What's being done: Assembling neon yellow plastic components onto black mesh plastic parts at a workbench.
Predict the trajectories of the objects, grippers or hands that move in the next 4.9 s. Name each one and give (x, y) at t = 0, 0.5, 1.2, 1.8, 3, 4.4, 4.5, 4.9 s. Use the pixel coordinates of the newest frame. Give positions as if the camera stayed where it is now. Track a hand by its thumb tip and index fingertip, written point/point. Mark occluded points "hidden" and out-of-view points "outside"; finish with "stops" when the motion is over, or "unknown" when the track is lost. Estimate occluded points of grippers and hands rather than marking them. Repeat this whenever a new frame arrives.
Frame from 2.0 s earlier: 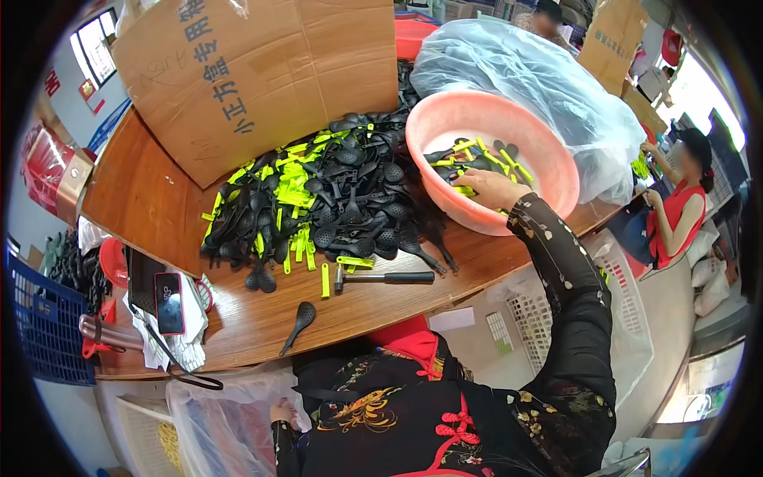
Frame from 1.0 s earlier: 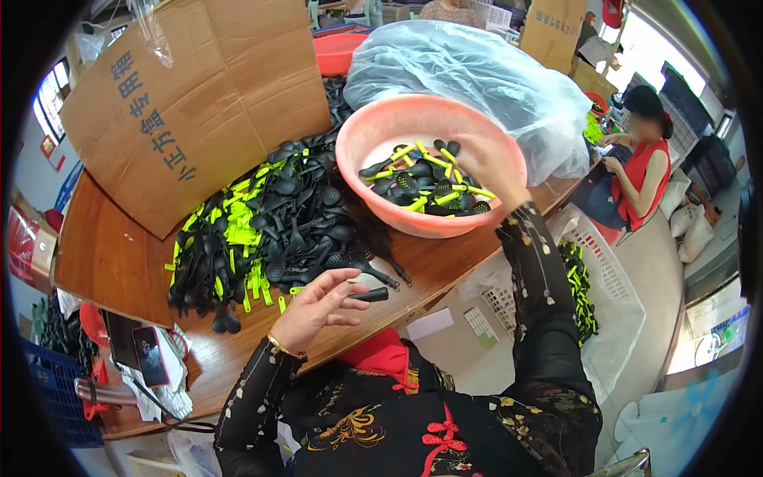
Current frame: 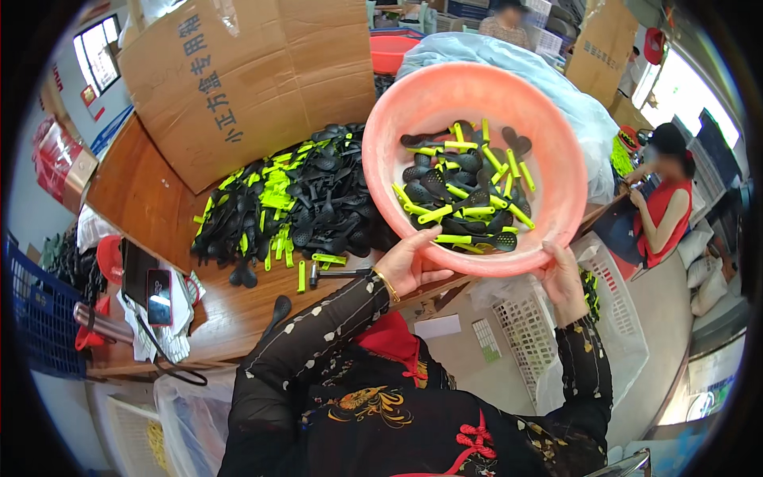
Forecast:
pink plastic basin: (475, 169) (208, 291) outside outside outside outside outside outside
bunch of assembled black and yellow utensils: (465, 191) (208, 296) outside outside outside stops
left hand: (434, 227)/(447, 238) (204, 400)/(223, 377) outside outside outside outside outside (186, 473)/(168, 473)
right hand: (548, 240)/(542, 231) (416, 296)/(401, 233) (406, 238)/(398, 225) (410, 254)/(404, 241) (326, 327)/(319, 311) (367, 297)/(362, 284) (370, 296)/(365, 283) (332, 329)/(329, 323)

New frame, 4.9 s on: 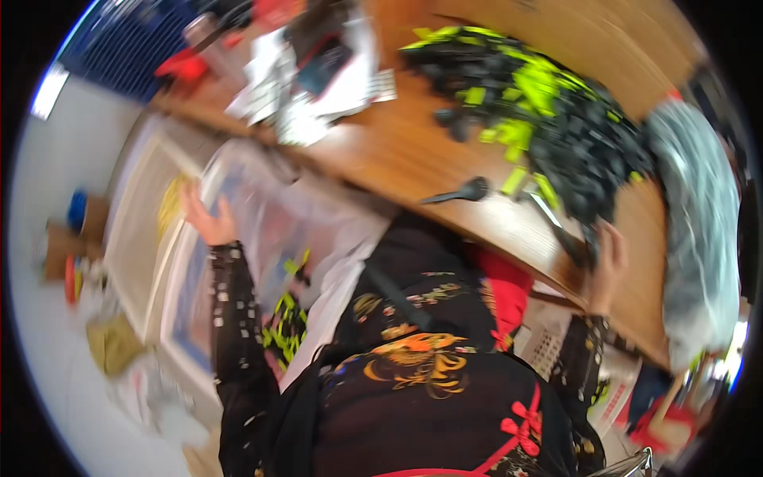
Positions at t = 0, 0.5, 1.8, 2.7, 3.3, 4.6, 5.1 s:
pink plastic basin: (256, 281) (278, 251) (278, 251) (278, 251) (278, 251) hidden hidden
small hammer with black grip: (558, 227) (610, 189) (648, 219) stops
black plastic spoon: (460, 192) (460, 192) (596, 96) (546, 86) (519, 84) stops
right hand: (605, 234)/(602, 224) (639, 206)/(642, 196) (731, 241)/(737, 239) (667, 139)/(675, 118) (658, 169)/(657, 149) (626, 97)/(624, 79) (651, 115)/(652, 109)

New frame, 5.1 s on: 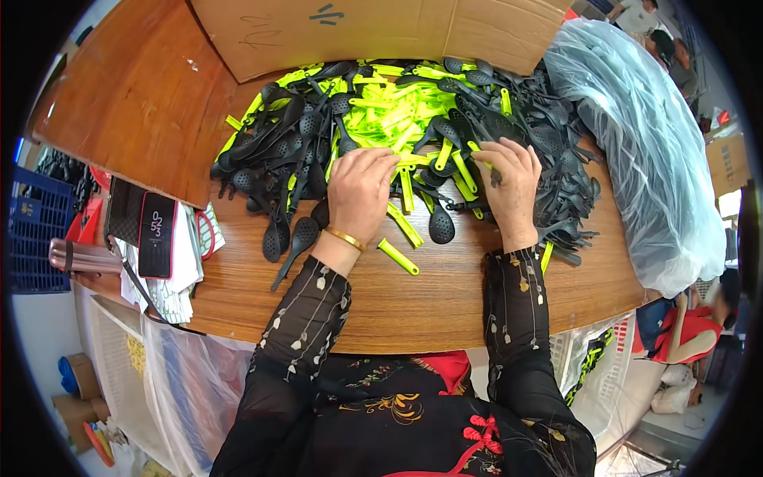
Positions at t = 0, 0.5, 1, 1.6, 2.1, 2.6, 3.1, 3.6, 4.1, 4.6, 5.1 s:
black perforated spoon head: (438, 217) (438, 217) (438, 217) (438, 217) (438, 217) (438, 217) (442, 232) (446, 210) (428, 205) (435, 212) (427, 223)
neon yellow plastic handle: hidden hidden (473, 168) (472, 166) (464, 160) (479, 161) (470, 186) (492, 170) (459, 189) (462, 213) (452, 234)
neon yellow plastic handle: (411, 159) (449, 166) (476, 183) (476, 171) (440, 176) (432, 187) (462, 191) (462, 191) hidden hidden hidden
left hand: (391, 169)/(395, 159) (428, 179)/(425, 172) (449, 186)/(449, 181) (458, 180)/(453, 175) (438, 184)/(439, 167) (434, 183)/(435, 166) (466, 244)/(463, 218) (455, 218)/(459, 205) (454, 208)/(460, 189) (455, 215)/(452, 205) (447, 235)/(447, 231)
right hand: (484, 163)/(481, 155) (479, 173)/(481, 167) (496, 182)/(491, 163) (481, 177)/(482, 167) (466, 162)/(466, 151) (482, 158)/(481, 147) (485, 182)/(482, 165) (501, 172)/(496, 155) (473, 190)/(466, 181) (475, 214)/(473, 203) (462, 238)/(461, 231)

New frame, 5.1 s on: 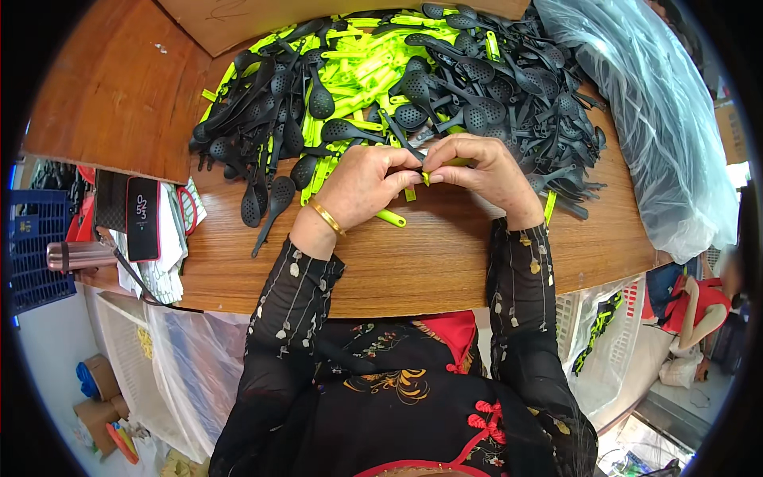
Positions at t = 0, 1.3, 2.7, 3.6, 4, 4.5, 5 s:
black perforated spoon head: (405, 172) (412, 203) (433, 168) (450, 234) stops
neon yellow plastic handle: (427, 178) (433, 203) (469, 204) (498, 249) stops
black perforated spoon head: hidden hidden hidden (442, 180) (472, 191) (467, 200) (466, 205)
neon yellow plastic handle: (550, 207) (550, 207) (550, 207) (550, 207) (551, 204) (552, 199) (505, 210)
left hand: (416, 176)/(418, 172) (404, 218)/(400, 210) (475, 223)/(485, 218) (418, 135)/(439, 129) (476, 193)/(484, 173) (463, 196)/(472, 174) (460, 196)/(464, 187)
right hand: (434, 178)/(431, 170) (423, 217)/(425, 214) (480, 233)/(468, 223) (538, 229)/(535, 220) (523, 204)/(512, 193) (556, 213)/(565, 212) (529, 226)/(524, 200)

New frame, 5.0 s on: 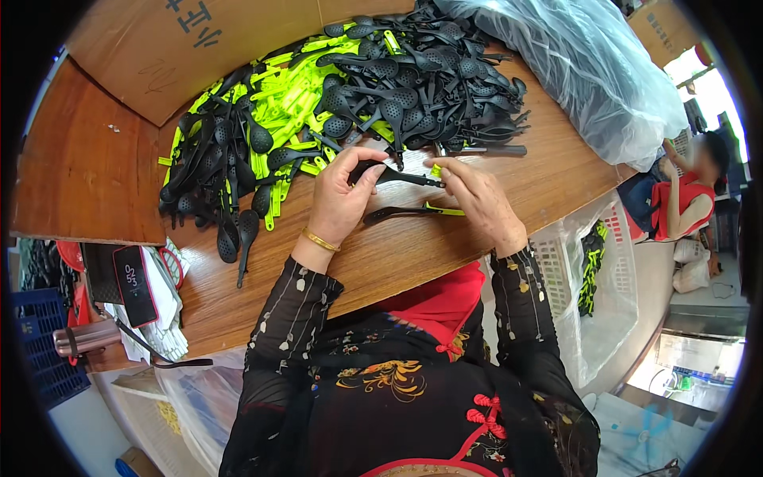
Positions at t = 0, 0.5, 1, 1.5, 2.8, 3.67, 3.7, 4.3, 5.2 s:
small hammer with black grip: (480, 150) (480, 150) (480, 150) (480, 150) (478, 146) (485, 166) (492, 166) (554, 159) (554, 159)
black perforated spoon head: (389, 174) (390, 170) (388, 172) (385, 173) (399, 186) stops
neon yellow plastic handle: (438, 173) (428, 176) (423, 179) (428, 194) (458, 195) (458, 195) (458, 195) (458, 195) hidden
black perforated spoon head: hidden hidden hidden hidden hidden (351, 154) (351, 154) (354, 151) (237, 155)
left hand: (380, 167)/(382, 160) (375, 159)/(378, 151) (366, 161)/(371, 151) (379, 171)/(374, 146) (377, 168)/(376, 157) (330, 154)/(325, 142) (327, 156)/(321, 143) (344, 151)/(346, 142) (240, 149)/(252, 141)
right hand: (448, 171)/(437, 153) (438, 186)/(433, 169) (419, 186)/(420, 181) (423, 199)/(418, 207) (470, 140)/(469, 132) (488, 167)/(484, 157) (492, 170)/(488, 161) (491, 107)/(490, 100) (272, 132)/(265, 126)

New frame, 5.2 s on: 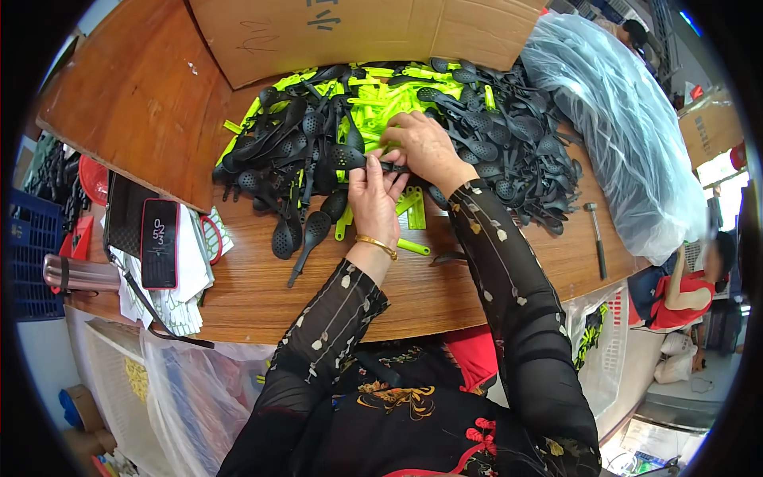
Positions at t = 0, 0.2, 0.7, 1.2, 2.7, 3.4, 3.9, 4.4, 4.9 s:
black perforated spoon head: (361, 160) (363, 154) (405, 169) (409, 170) (331, 152) (398, 168) (401, 171) (405, 177) (416, 178)
neon yellow plastic handle: hidden (410, 130) (464, 170) (457, 179) (442, 169) stops
neon yellow plastic handle: hidden hidden hidden hidden (427, 214) (441, 195) (452, 180) (447, 190) (461, 196)
left hand: (370, 156)/(380, 152) (383, 155)/(384, 149) (419, 175)/(429, 171) (425, 177)/(435, 172) (337, 148)/(345, 143) (409, 175)/(416, 170) (418, 175)/(426, 173) (432, 179)/(432, 179) (448, 188)/(449, 184)
right hand: (394, 150)/(389, 142) (414, 134)/(412, 126) (477, 179)/(466, 161) (473, 182)/(462, 168) (406, 221)/(409, 214) (445, 188)/(430, 167) (461, 188)/(452, 168) (458, 205)/(451, 183) (460, 207)/(464, 198)

